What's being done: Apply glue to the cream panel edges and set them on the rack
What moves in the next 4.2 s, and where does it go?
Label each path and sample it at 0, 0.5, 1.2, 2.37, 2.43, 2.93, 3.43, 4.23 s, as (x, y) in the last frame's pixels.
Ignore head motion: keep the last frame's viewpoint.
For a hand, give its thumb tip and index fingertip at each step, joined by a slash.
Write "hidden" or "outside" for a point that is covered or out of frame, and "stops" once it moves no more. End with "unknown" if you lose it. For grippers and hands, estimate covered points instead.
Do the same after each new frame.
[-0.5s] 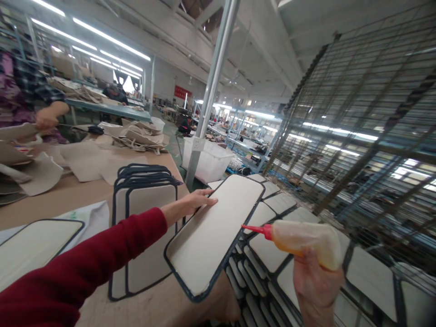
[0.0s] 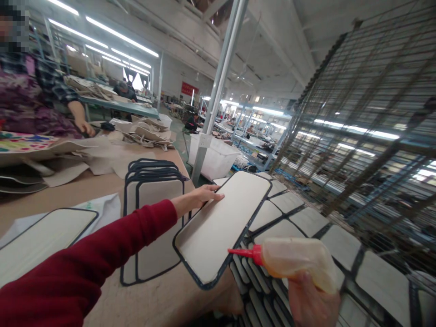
glue squeeze bottle with red nozzle: (293, 260) (319, 233) (268, 251) (322, 233) (322, 239) (314, 253) (303, 222) (286, 254)
cream panel with dark trim: (223, 226) (219, 230) (221, 231) (221, 234) (220, 234) (221, 234) (225, 237) (247, 241)
left hand: (228, 198)/(224, 188) (228, 200)/(224, 190) (225, 208)/(230, 196) (222, 209)/(232, 199) (222, 209)/(232, 199) (223, 209)/(232, 200) (226, 215)/(239, 203) (245, 224)/(259, 213)
right hand: (297, 263)/(305, 245) (322, 233)/(323, 226) (282, 250)/(293, 234) (334, 239)/(339, 235) (332, 239)/(339, 235) (321, 256)/(325, 247) (308, 224)/(324, 218) (296, 255)/(310, 247)

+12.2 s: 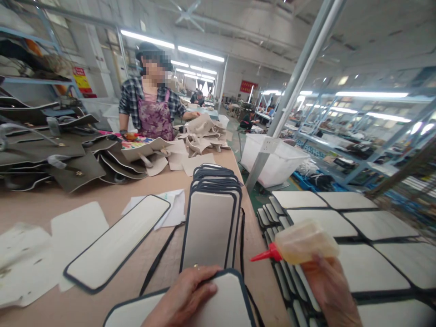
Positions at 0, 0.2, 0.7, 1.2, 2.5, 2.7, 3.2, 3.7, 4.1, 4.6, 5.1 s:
glue squeeze bottle with red nozzle: (302, 243) (320, 235) (315, 228) (321, 213) (288, 220) (294, 224) (310, 225) (306, 223) (303, 221) (300, 221) (300, 226)
cream panel with dark trim: (184, 311) (176, 319) (175, 317) (166, 273) (156, 282) (155, 277) (152, 261) (152, 259) (152, 261) (148, 258) (149, 254)
left hand: (217, 287)/(230, 276) (214, 284)/(224, 281) (212, 283)/(218, 289) (212, 261)/(209, 270) (202, 267)/(204, 273) (200, 257)/(201, 262) (199, 237)/(200, 241) (197, 223)/(191, 227) (196, 217)/(189, 221) (195, 214)/(191, 218) (193, 209)/(190, 213)
right hand: (311, 244)/(308, 231) (328, 242)/(325, 223) (328, 232)/(324, 217) (351, 220)/(322, 183) (306, 222)/(283, 192) (313, 225)/(290, 195) (326, 238)/(316, 199) unknown

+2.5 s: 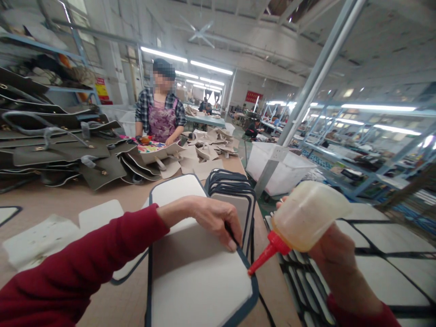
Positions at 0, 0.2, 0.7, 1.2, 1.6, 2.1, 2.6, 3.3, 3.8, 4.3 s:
glue squeeze bottle with red nozzle: (308, 217) (313, 221) (328, 223) (323, 221) (320, 220) (318, 220) (317, 225) (321, 229) (330, 234) (333, 235)
cream panel with dark trim: (196, 263) (194, 260) (190, 247) (188, 246) (187, 248) (183, 246) (182, 243) (179, 237) (172, 239) (184, 248)
left hand: (234, 254)/(235, 260) (230, 246)/(231, 251) (229, 229)/(227, 234) (224, 218)/(217, 222) (223, 213)/(215, 217) (222, 211)/(216, 215) (218, 207)/(214, 211) (214, 201)/(212, 205) (205, 195)/(204, 199) (206, 197)/(199, 200)
right hand: (326, 217)/(302, 194) (331, 220)/(308, 197) (343, 230)/(331, 202) unknown

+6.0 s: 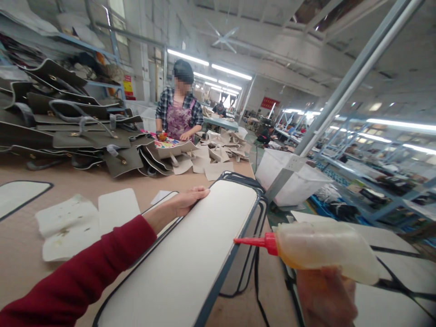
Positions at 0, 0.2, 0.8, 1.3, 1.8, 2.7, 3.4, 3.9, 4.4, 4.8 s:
glue squeeze bottle with red nozzle: (322, 249) (321, 249) (321, 252) (319, 255) (313, 258) (313, 262) (314, 266) (312, 233) (351, 210) (334, 215)
cream panel with dark trim: (189, 254) (193, 250) (200, 246) (204, 239) (204, 234) (201, 216) (207, 204) (207, 206) (192, 221) (194, 226)
left hand: (216, 193)/(207, 195) (216, 190)/(209, 192) (215, 184)/(212, 185) (211, 180)/(214, 180) (210, 176)/(214, 178) (201, 174)/(204, 172) (189, 174)/(192, 171) (184, 162)/(181, 165) (198, 173)/(192, 178) (196, 175)/(192, 179)
right hand: (326, 257)/(330, 239) (325, 257)/(329, 233) (326, 263)/(320, 242) (326, 267)/(316, 231) (330, 274)/(305, 236) (318, 251)/(304, 236) (319, 279)/(327, 250) (333, 245)/(320, 225) (373, 212)/(359, 196) (358, 217)/(345, 202)

